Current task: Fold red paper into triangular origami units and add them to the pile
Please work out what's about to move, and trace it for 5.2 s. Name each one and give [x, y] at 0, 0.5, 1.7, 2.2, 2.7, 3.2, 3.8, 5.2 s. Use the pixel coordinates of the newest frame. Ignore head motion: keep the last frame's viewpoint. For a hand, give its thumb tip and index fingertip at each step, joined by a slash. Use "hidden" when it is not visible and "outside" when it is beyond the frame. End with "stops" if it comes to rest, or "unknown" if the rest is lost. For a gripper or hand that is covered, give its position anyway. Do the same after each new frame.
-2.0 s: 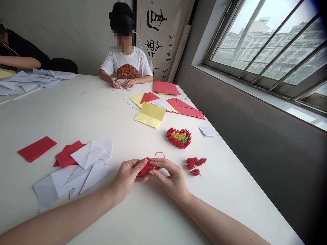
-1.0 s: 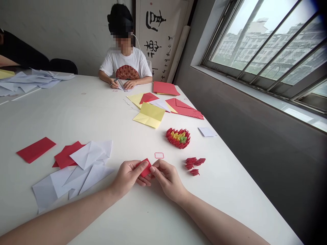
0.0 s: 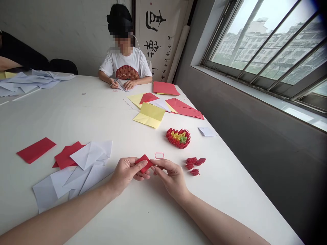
small folded red origami paper: [145, 163] [145, 163] [146, 166] [148, 162] [146, 166] [144, 168] [147, 171] [148, 170]
left hand: [148, 159]/[150, 167] [148, 160]/[151, 169] [144, 157]/[146, 168] [150, 166]/[150, 170] [147, 160]/[148, 168] [146, 158]/[146, 166] [147, 161]/[147, 170] [149, 169]/[151, 163]
right hand: [154, 168]/[150, 161] [155, 167]/[150, 164] [153, 165]/[153, 172] [155, 161]/[156, 170] [153, 164]/[152, 172] [151, 167]/[153, 175] [154, 163]/[154, 170] [151, 167]/[147, 166]

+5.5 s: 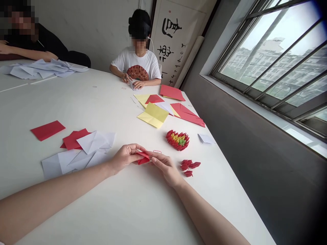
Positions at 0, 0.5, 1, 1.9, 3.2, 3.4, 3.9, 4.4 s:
small folded red origami paper: [144, 158] [144, 162] [145, 160] [145, 159] [146, 160] [146, 161] [143, 166] [143, 167]
left hand: [146, 155]/[147, 153] [148, 158]/[150, 155] [148, 162]/[154, 156] [150, 166]/[150, 166] [150, 169]/[152, 161] [149, 171]/[151, 163] [144, 155]/[144, 162] [142, 156]/[144, 162]
right hand: [152, 158]/[145, 153] [149, 160]/[145, 158] [149, 157]/[146, 157] [149, 157]/[148, 160] [149, 158]/[149, 161] [148, 158]/[148, 161] [146, 160]/[144, 166] [145, 162]/[141, 167]

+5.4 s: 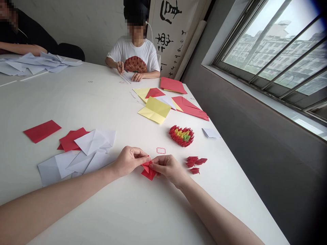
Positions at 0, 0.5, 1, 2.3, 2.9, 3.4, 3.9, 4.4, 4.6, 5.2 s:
small folded red origami paper: [149, 169] [148, 168] [148, 170] [148, 154] [149, 160] [147, 164] [149, 166] stops
left hand: [152, 157]/[151, 162] [150, 154]/[147, 164] [150, 153]/[145, 165] [150, 153]/[150, 156] [151, 154]/[151, 159] [153, 156]/[151, 163] stops
right hand: [149, 164]/[149, 170] [149, 161]/[150, 170] [148, 165]/[151, 174] [158, 153]/[155, 157] [152, 160]/[152, 166] [151, 159]/[149, 167] [147, 163]/[149, 170] [149, 164]/[149, 170] [149, 166]/[149, 171] [148, 167]/[150, 171]

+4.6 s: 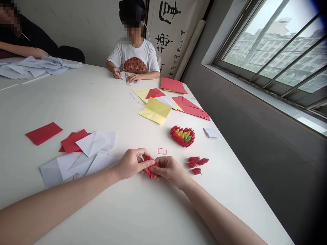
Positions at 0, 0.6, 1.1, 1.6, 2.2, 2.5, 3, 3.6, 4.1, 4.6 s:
small folded red origami paper: [151, 168] [150, 168] [150, 165] [150, 167] [149, 167] [150, 168] [149, 160] [148, 165] stops
left hand: [156, 162]/[152, 163] [154, 158]/[151, 164] [153, 158]/[149, 163] [154, 158]/[150, 164] [152, 154]/[148, 166] [154, 160]/[149, 165] [155, 163]/[149, 166] [154, 157]/[150, 171] [155, 164]/[153, 169] [156, 162]/[154, 170]
right hand: [150, 167]/[151, 172] [150, 168]/[152, 172] [152, 161]/[153, 170] [150, 165]/[152, 171] [149, 167]/[153, 173] [150, 164]/[155, 170] [154, 159]/[154, 162] [155, 158]/[154, 161] [156, 156]/[153, 162] [157, 154]/[154, 161]

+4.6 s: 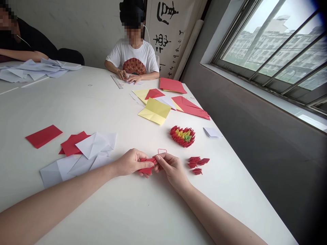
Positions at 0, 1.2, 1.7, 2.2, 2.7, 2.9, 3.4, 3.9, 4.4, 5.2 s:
small folded red origami paper: [147, 165] [146, 170] [152, 164] [153, 164] [152, 164] [153, 164] [148, 158] [155, 158] [152, 158] [151, 162]
left hand: [156, 164]/[154, 171] [155, 169]/[156, 174] [154, 171]/[154, 153] [155, 195]/[151, 164] [157, 199]/[154, 164] [158, 198]/[152, 163] [158, 197]/[153, 163] [156, 198]/[146, 163] [161, 205]/[156, 164] [149, 170]/[153, 163]
right hand: [157, 156]/[154, 163] [155, 157]/[158, 170] [160, 156]/[163, 165] [160, 184]/[149, 166] [165, 185]/[159, 162] [166, 179]/[158, 160] [141, 192]/[145, 161] [149, 177]/[157, 156] [150, 177]/[157, 154] [157, 166]/[151, 164]

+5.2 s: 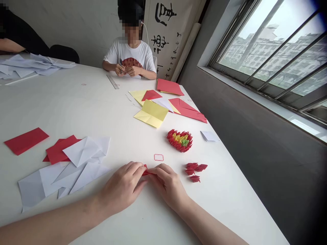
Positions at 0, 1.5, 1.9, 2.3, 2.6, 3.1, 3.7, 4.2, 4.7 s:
small folded red origami paper: [146, 170] [146, 172] [146, 172] [148, 171] [148, 173] [146, 174] [145, 176] [145, 177] [144, 173]
left hand: [144, 179]/[149, 171] [144, 163]/[152, 172] [138, 166]/[153, 164] [149, 175]/[152, 159] [149, 174]/[153, 158] [148, 169]/[155, 164] [150, 170]/[156, 167] [150, 170]/[157, 167] [150, 176]/[152, 179]
right hand: [153, 175]/[146, 173] [146, 180]/[145, 168] [145, 184]/[146, 166] [150, 171]/[143, 170] [150, 175]/[146, 169] [155, 174]/[144, 166] [155, 174]/[144, 167] [150, 175]/[143, 171] [149, 170]/[145, 169]

